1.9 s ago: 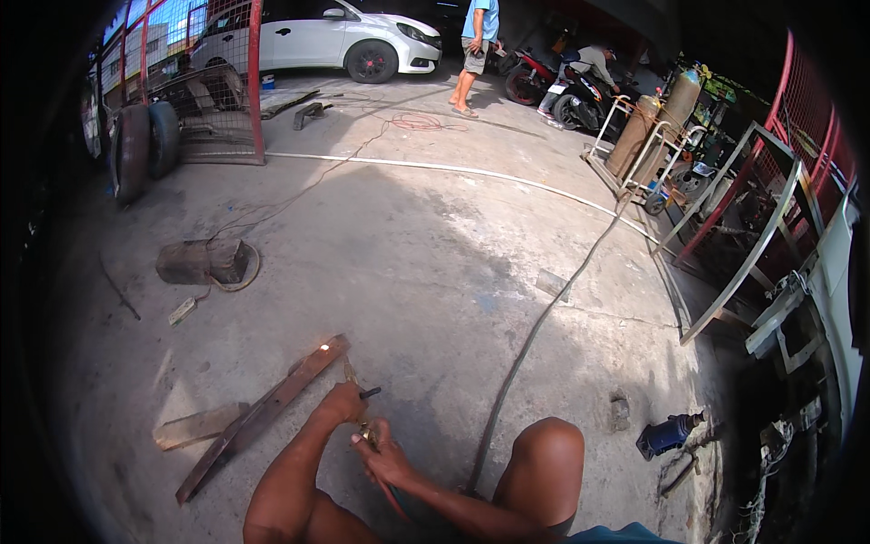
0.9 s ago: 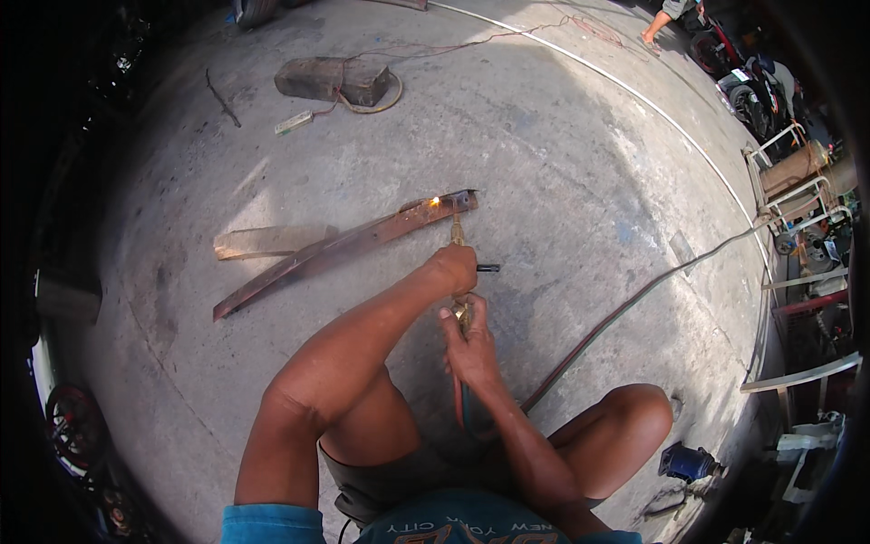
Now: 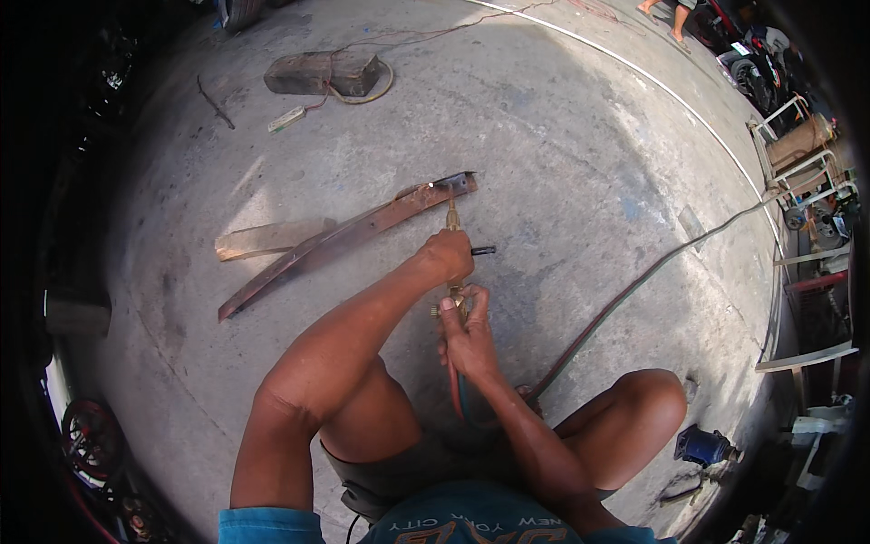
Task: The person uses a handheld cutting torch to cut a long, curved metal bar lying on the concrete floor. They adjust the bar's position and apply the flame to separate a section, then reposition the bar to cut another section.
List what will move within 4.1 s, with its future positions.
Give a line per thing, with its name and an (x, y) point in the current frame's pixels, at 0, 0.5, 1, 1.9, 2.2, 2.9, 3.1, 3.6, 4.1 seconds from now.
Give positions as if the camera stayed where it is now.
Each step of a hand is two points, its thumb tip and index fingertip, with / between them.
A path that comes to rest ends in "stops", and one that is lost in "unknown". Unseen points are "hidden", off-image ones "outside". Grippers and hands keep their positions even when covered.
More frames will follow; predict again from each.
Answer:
brass gas cutting torch: (454, 249) (455, 249) (455, 248) (456, 251) (451, 248) (451, 247) (453, 247) (453, 248) (470, 239)

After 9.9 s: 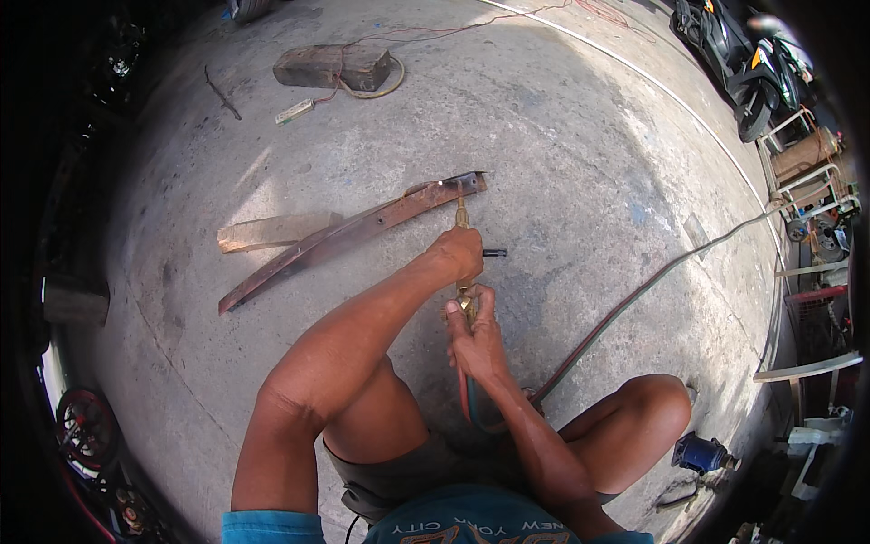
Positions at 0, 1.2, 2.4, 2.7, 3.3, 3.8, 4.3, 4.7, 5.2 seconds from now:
brass gas cutting torch: (464, 245) (464, 245) (466, 244) (493, 247) (515, 7) (545, 15) (534, 138) (638, 295) hidden
small black lighter: (493, 253) (496, 254) (506, 255) (505, 211) (469, 144) (438, 94) (412, 166) (155, 435) outside
left hand: (467, 267)/(463, 260) (469, 263)/(462, 260) (479, 269)/(478, 262) (500, 223)/(490, 207) (465, 193)/(450, 187) (462, 102)/(452, 118) (435, 179)/(416, 199) (183, 448)/(186, 459) outside
right hand: (450, 305)/(467, 296) (449, 306)/(470, 299) (455, 303)/(473, 296) (484, 279)/(491, 276) (448, 200)/(464, 147) (501, 219)/(526, 164) (519, 245)/(540, 220) (649, 429)/(657, 384) unknown

